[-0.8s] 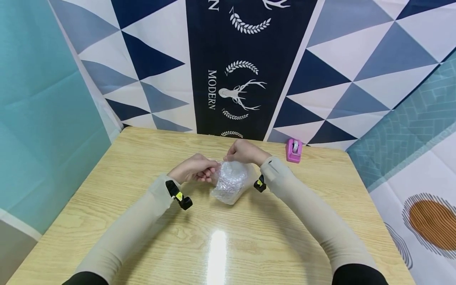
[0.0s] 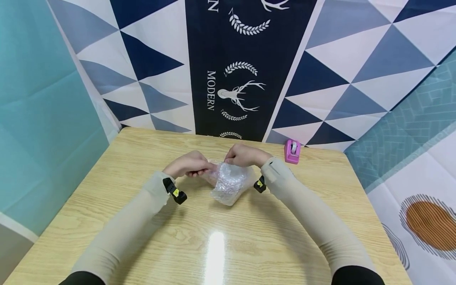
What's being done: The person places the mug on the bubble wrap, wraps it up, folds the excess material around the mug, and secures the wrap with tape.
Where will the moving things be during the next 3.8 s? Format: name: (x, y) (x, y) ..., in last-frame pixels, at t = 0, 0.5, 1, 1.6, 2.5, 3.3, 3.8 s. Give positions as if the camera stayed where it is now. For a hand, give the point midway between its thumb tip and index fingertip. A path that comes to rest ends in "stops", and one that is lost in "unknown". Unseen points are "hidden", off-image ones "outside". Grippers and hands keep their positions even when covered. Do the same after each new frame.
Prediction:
left hand: (217, 170) (231, 162) (228, 167) (226, 168) (224, 165) (223, 170) (222, 170)

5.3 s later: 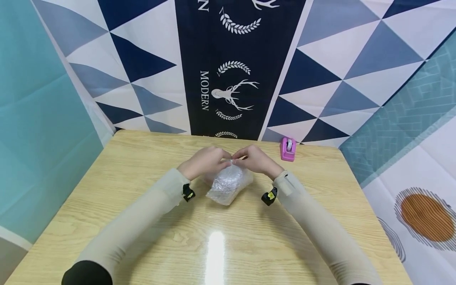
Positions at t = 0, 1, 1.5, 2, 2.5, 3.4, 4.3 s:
left hand: (239, 161) (238, 165) (236, 163) (235, 164) (234, 166) (235, 165) (227, 169)

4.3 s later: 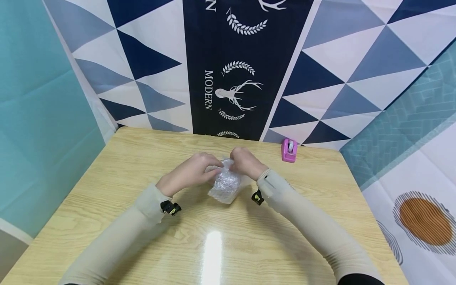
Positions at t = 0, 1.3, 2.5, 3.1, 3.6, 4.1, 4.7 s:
right hand: (239, 168) (288, 152) (299, 153) (299, 148) stops

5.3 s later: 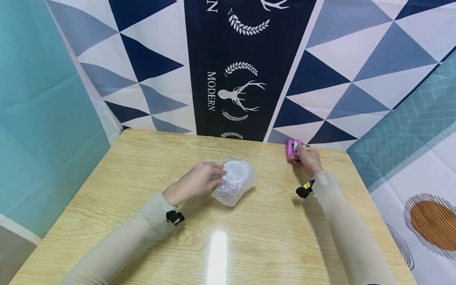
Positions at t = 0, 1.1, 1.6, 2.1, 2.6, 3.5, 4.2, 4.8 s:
right hand: (304, 149) (303, 152) (303, 151) (305, 152) (305, 145) (310, 156) (312, 158) (308, 161)

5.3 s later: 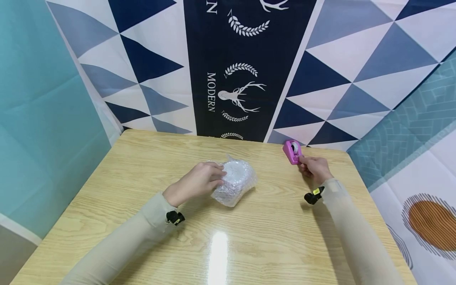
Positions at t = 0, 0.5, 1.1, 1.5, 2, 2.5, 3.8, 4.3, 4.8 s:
strip of clear tape: (299, 158) (299, 159) (299, 163) (295, 164) (274, 162) (257, 159) (232, 165) (233, 162) (227, 159)
left hand: (232, 178) (233, 178) (232, 178) (232, 178) (232, 178) (238, 174) (236, 167) (234, 167) (227, 159)
right hand: (306, 159) (306, 159) (305, 163) (304, 163) (284, 163) (267, 161) (242, 170) (245, 162) (242, 162)

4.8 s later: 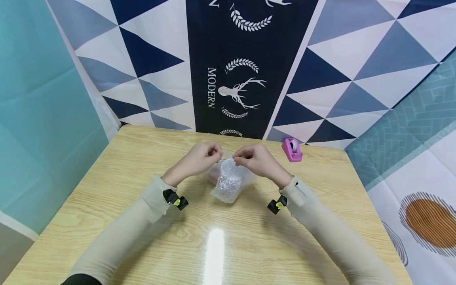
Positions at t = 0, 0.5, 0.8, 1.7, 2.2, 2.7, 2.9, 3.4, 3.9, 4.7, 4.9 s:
strip of clear tape: (227, 156) (226, 155) (226, 154) (228, 159) (228, 163) (226, 167) (227, 162) (229, 159) stops
left hand: (227, 156) (226, 156) (226, 157) (229, 161) (228, 165) (225, 167) (228, 163) (233, 160) stops
right hand: (243, 158) (239, 157) (239, 155) (240, 162) (241, 167) (240, 171) (241, 167) stops

